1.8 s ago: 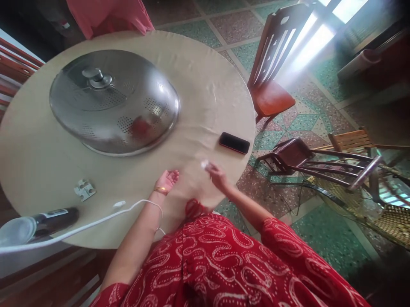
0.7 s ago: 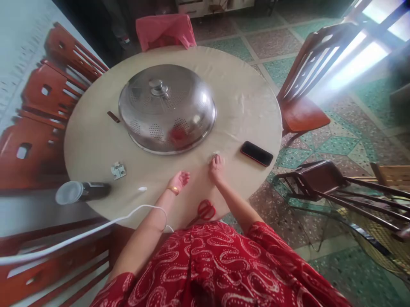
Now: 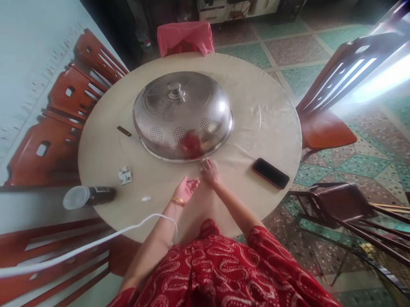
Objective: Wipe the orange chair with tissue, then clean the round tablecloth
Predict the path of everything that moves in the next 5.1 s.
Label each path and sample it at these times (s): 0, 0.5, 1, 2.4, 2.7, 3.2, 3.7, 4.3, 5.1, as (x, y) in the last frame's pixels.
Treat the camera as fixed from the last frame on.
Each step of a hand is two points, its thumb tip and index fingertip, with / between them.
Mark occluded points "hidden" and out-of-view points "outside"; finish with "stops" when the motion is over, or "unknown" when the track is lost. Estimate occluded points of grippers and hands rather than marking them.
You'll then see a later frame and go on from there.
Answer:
white tissue: (206, 161) (254, 211) (182, 195) (232, 151) (206, 164) (212, 156) (218, 156) (177, 167) (175, 166)
small knife with brown handle: (126, 133) (126, 133) (126, 133) (126, 133) (104, 162) (112, 164) (88, 166) (52, 171) (25, 186)
left hand: (188, 178)/(194, 179) (197, 179)/(204, 180) (176, 198)/(178, 197) (152, 168)/(152, 173) (160, 172)/(158, 174) (151, 172)/(151, 171) unknown
right hand: (202, 174)/(201, 167) (259, 222)/(252, 217) (185, 201)/(179, 198) (229, 160)/(229, 153) (207, 175)/(205, 165) (206, 167)/(207, 158) (217, 164)/(216, 157) (180, 177)/(176, 169) (179, 175)/(175, 168)

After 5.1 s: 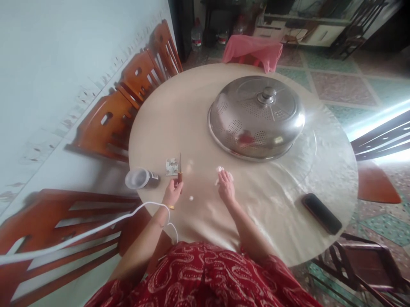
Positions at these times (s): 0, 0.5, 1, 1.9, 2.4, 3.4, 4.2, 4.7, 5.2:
white tissue: (220, 171) (270, 164) (277, 177) (195, 175) (240, 166) (312, 162) (298, 201) (237, 219) (213, 202)
small knife with brown handle: (180, 171) (174, 182) (177, 179) (177, 180) (182, 179) (191, 173) (219, 180) (218, 195) (195, 211)
left hand: (183, 182)/(179, 183) (177, 193)/(175, 193) (179, 189)/(176, 189) (179, 190)/(176, 190) (183, 190)/(180, 190) (192, 185)/(185, 184) (211, 186)/(210, 183) (210, 202)/(208, 198) (188, 221)/(186, 216)
right hand: (224, 181)/(220, 172) (261, 172)/(261, 165) (268, 185)/(266, 176) (204, 184)/(197, 176) (242, 179)/(239, 169) (308, 170)/(306, 159) (289, 210)/(286, 199) (242, 225)/(237, 218) (208, 214)/(205, 205)

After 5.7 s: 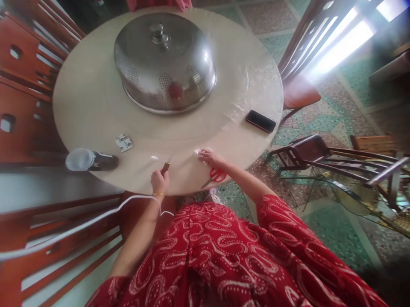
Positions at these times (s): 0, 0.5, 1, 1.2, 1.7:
white tissue: (198, 153) (227, 147) (204, 158) (221, 184) (242, 142)
red-handled scissors: (216, 176) (222, 180) (190, 184) (182, 181) (185, 172)
left hand: (166, 173)/(163, 172) (216, 186)/(216, 176) (188, 189)/(190, 186) (181, 188)/(181, 185) (184, 178)/(182, 175)
right hand: (205, 162)/(197, 162) (235, 155)/(228, 153) (211, 168)/(203, 162) (230, 189)/(220, 189) (239, 151)/(235, 142)

